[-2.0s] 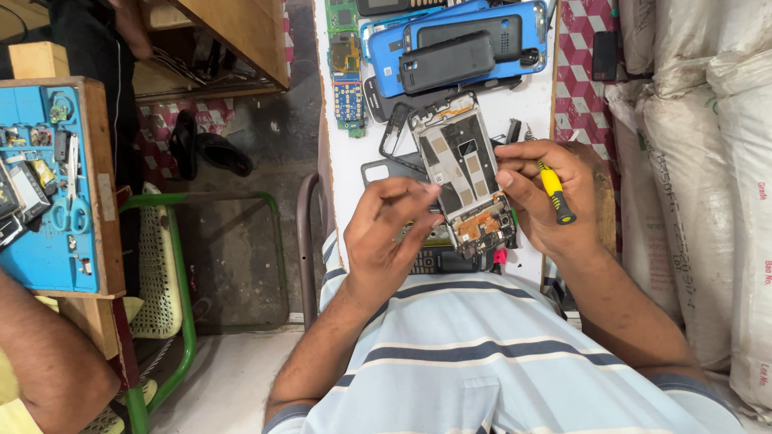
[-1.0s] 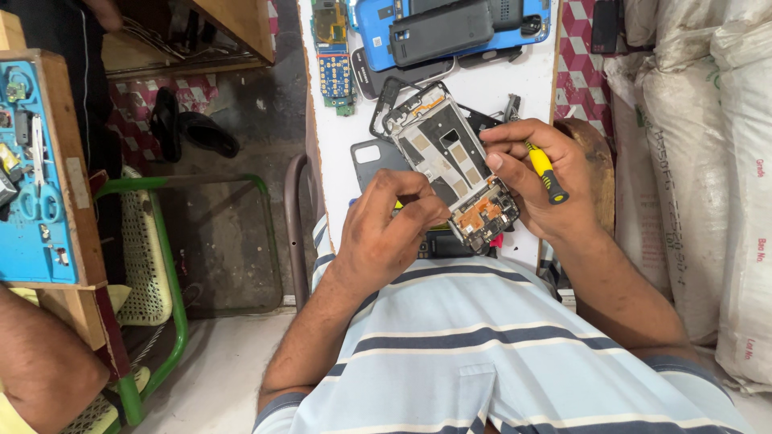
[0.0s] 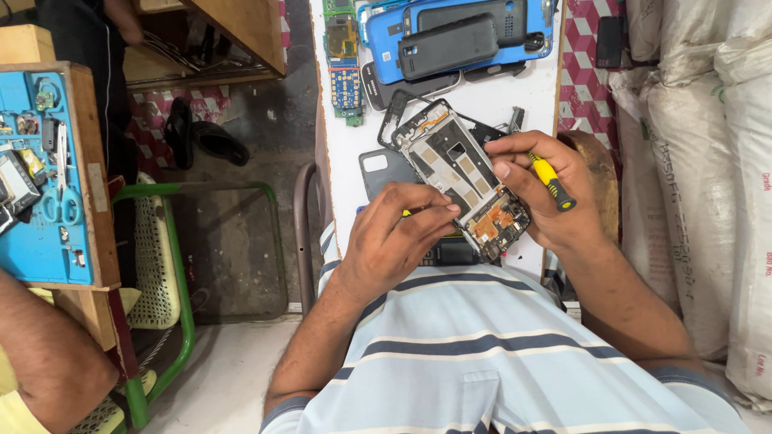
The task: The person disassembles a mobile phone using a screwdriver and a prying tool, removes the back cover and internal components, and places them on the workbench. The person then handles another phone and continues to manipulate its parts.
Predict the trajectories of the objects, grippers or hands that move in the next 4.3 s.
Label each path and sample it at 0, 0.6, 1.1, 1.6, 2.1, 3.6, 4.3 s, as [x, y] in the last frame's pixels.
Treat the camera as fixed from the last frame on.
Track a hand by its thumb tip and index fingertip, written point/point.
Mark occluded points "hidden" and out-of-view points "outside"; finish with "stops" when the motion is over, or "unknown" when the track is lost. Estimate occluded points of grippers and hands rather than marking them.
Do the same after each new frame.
opened smartphone chassis with exposed circuit board: [461, 181] [461, 190] [460, 197] [459, 200] [459, 202] [447, 200] [446, 176]
yellow and black screwdriver: [550, 180] [545, 180] [542, 184] [539, 185] [538, 186] [530, 199] [538, 201]
left hand: [457, 228]/[453, 208] [459, 235]/[437, 226] [449, 231]/[443, 230] [447, 236]/[451, 236] [455, 237]/[436, 234] [405, 207]/[387, 188] [427, 200]/[434, 181]
right hand: [500, 167]/[493, 149] [498, 174]/[485, 156] [493, 180]/[481, 161] [490, 182]/[477, 165] [490, 184]/[477, 167] [483, 190]/[477, 167] [496, 176]/[494, 156]

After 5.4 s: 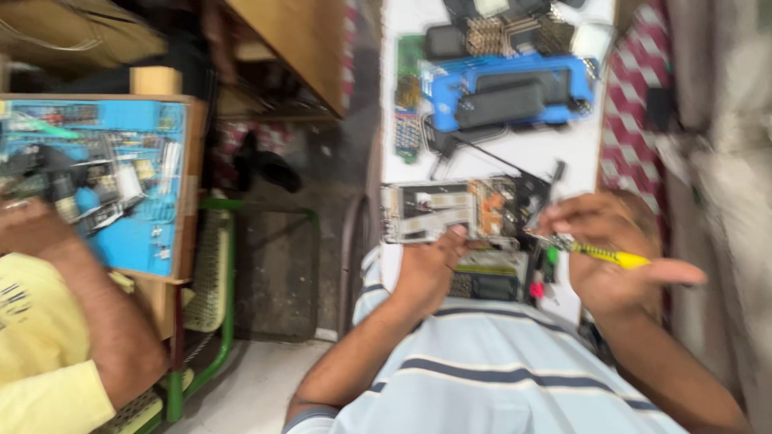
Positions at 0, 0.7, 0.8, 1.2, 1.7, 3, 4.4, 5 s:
opened smartphone chassis with exposed circuit board: [452, 211] [484, 235] [485, 235] [473, 228] [465, 227] stops
yellow and black screwdriver: [613, 257] [642, 235] [643, 234] [616, 186] [587, 201] [546, 250] stops
left hand: [457, 228]/[457, 216] [489, 248]/[500, 235] [489, 247]/[499, 232] [483, 244]/[491, 229] [477, 240]/[485, 223] [471, 247]/[476, 229] [477, 242]/[487, 221] [475, 244]/[485, 225]
right hand: [699, 283]/[565, 241] [710, 242]/[622, 213] [712, 232]/[630, 197] [677, 167]/[614, 150] [580, 207]/[616, 141] [528, 266]/[583, 227] [531, 260]/[575, 223] [535, 265]/[581, 234]

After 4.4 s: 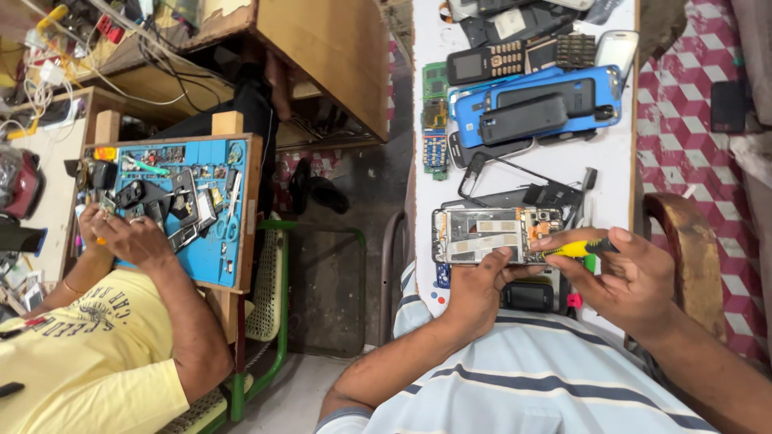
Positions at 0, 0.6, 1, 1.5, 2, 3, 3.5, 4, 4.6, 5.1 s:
yellow and black screwdriver: [573, 250] [571, 249] [573, 246] [569, 255] [572, 251] [577, 246] [579, 261] [578, 271] [580, 271] [598, 257]
right hand: [560, 263]/[596, 220] [561, 266]/[595, 229] [567, 265]/[599, 226] [561, 269]/[588, 238] [563, 271]/[595, 230] [576, 260]/[602, 223] [558, 273]/[601, 252] [577, 270]/[579, 253] [586, 278]/[593, 269] [580, 269]/[646, 253]

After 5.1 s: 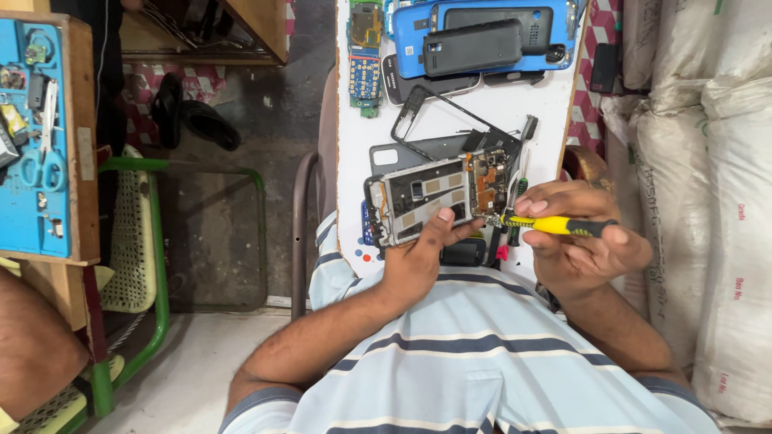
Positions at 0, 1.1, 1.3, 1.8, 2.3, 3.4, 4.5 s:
yellow and black screwdriver: [551, 224] [554, 229] [555, 232] [537, 244] [529, 246] [535, 228] [531, 221]
left hand: [443, 211]/[460, 190] [447, 209]/[462, 186] [456, 207]/[465, 189] [468, 205]/[466, 187] [467, 206]/[467, 190] [462, 204]/[459, 186] [459, 199]/[450, 165]
right hand: [525, 235]/[609, 224] [533, 239]/[612, 236] [535, 232]/[603, 234] [516, 248]/[571, 253] [514, 250]/[538, 237] [525, 237]/[567, 219] [514, 231]/[563, 217]

